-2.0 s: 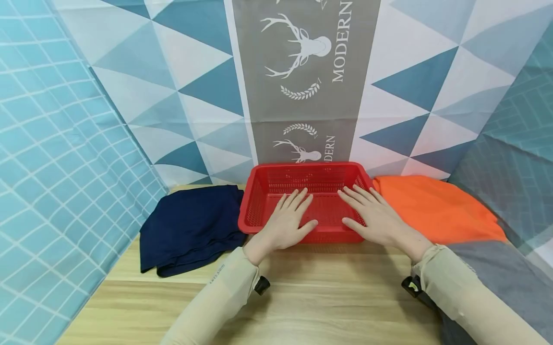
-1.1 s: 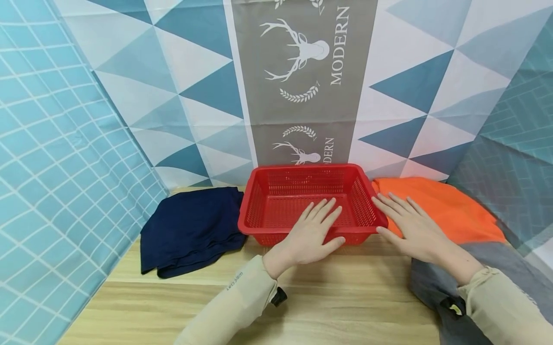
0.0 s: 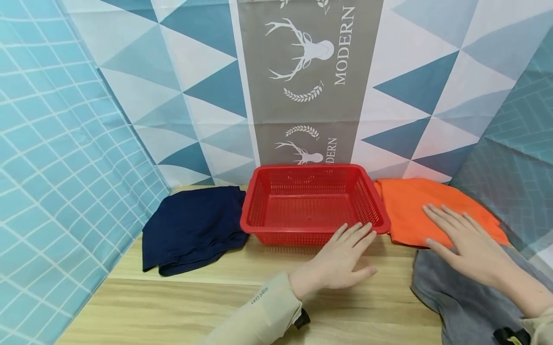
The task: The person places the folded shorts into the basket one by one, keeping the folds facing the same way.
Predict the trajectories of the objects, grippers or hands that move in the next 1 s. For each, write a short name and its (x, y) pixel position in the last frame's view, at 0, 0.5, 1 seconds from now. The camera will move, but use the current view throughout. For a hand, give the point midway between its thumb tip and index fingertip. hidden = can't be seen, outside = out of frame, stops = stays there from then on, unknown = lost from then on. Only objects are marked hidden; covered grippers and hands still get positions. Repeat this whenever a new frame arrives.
left hand: (375, 252) (395, 270) (401, 277)
right hand: (423, 227) (443, 231) (462, 234)

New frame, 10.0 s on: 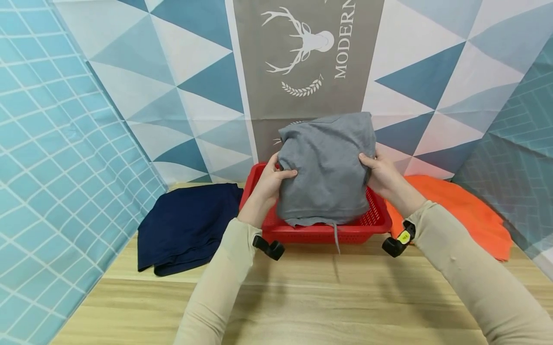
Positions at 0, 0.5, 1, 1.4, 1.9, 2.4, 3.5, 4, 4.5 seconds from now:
folded gray shorts: (326, 170) (319, 186) (314, 194) (311, 199) (310, 203) stops
left hand: (288, 160) (283, 178) (277, 187) (276, 187) (273, 192) (274, 199) (270, 190) (279, 184) (306, 186)
right hand: (357, 146) (346, 171) (336, 183) (334, 190) (339, 196) (334, 201) (341, 205) (349, 196) (356, 192)

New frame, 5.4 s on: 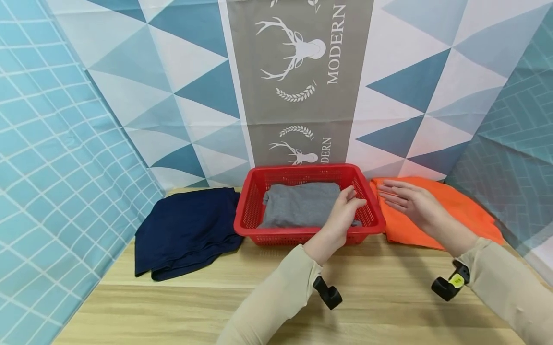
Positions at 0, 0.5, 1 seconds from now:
left hand: (357, 193) (383, 202) (409, 219)
right hand: (384, 183) (402, 184) (424, 186)

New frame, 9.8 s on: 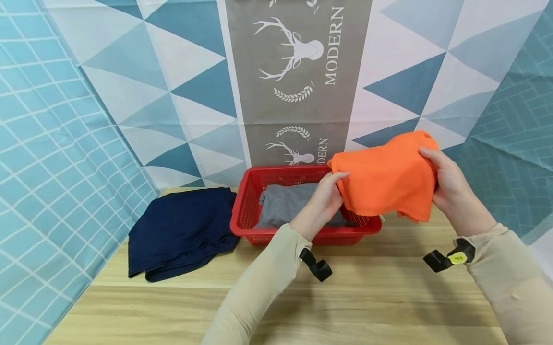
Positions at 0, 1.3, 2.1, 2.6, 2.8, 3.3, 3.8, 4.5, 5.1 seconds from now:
folded orange shorts: (385, 178) (328, 189) (309, 198) (305, 201) (304, 201) (304, 202) (306, 202) (304, 202) (301, 202)
left hand: (348, 168) (293, 169) (278, 182) (271, 196) (269, 198) (269, 199) (265, 201) (260, 196) (244, 190)
right hand: (414, 147) (352, 160) (327, 180) (328, 190) (331, 190) (329, 192) (333, 204) (331, 201) (310, 189)

